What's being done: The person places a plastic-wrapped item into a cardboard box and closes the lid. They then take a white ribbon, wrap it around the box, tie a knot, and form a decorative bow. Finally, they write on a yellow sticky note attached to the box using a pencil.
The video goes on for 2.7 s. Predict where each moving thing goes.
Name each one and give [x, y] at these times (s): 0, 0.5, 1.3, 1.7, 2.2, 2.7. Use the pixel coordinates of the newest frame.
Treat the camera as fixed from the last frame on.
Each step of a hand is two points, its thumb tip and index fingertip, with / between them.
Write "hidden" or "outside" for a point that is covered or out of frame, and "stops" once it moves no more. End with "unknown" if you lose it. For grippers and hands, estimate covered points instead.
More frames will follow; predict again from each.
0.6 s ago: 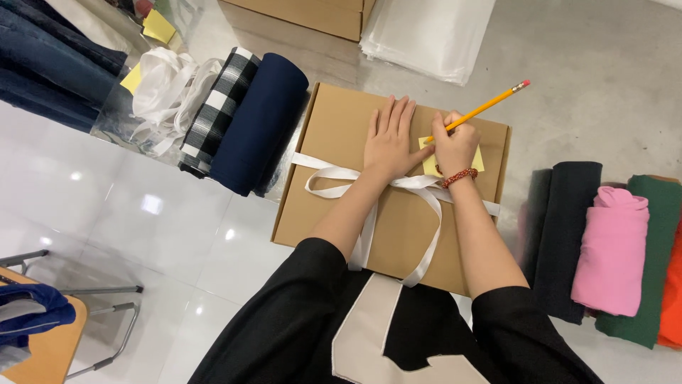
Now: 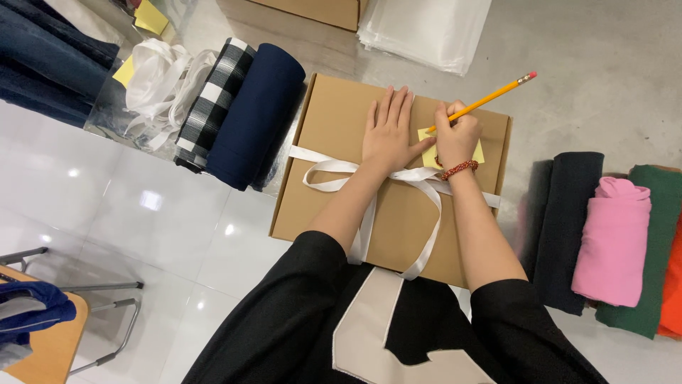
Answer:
yellow pencil with pink eraser: [482, 102] [488, 102] [494, 100] [500, 100] [504, 103] [506, 103]
right hand: [441, 105]/[444, 124] [448, 104]/[450, 124] [456, 103]/[455, 123] [458, 99]/[457, 120] [463, 100]/[461, 122] [464, 100]/[462, 122]

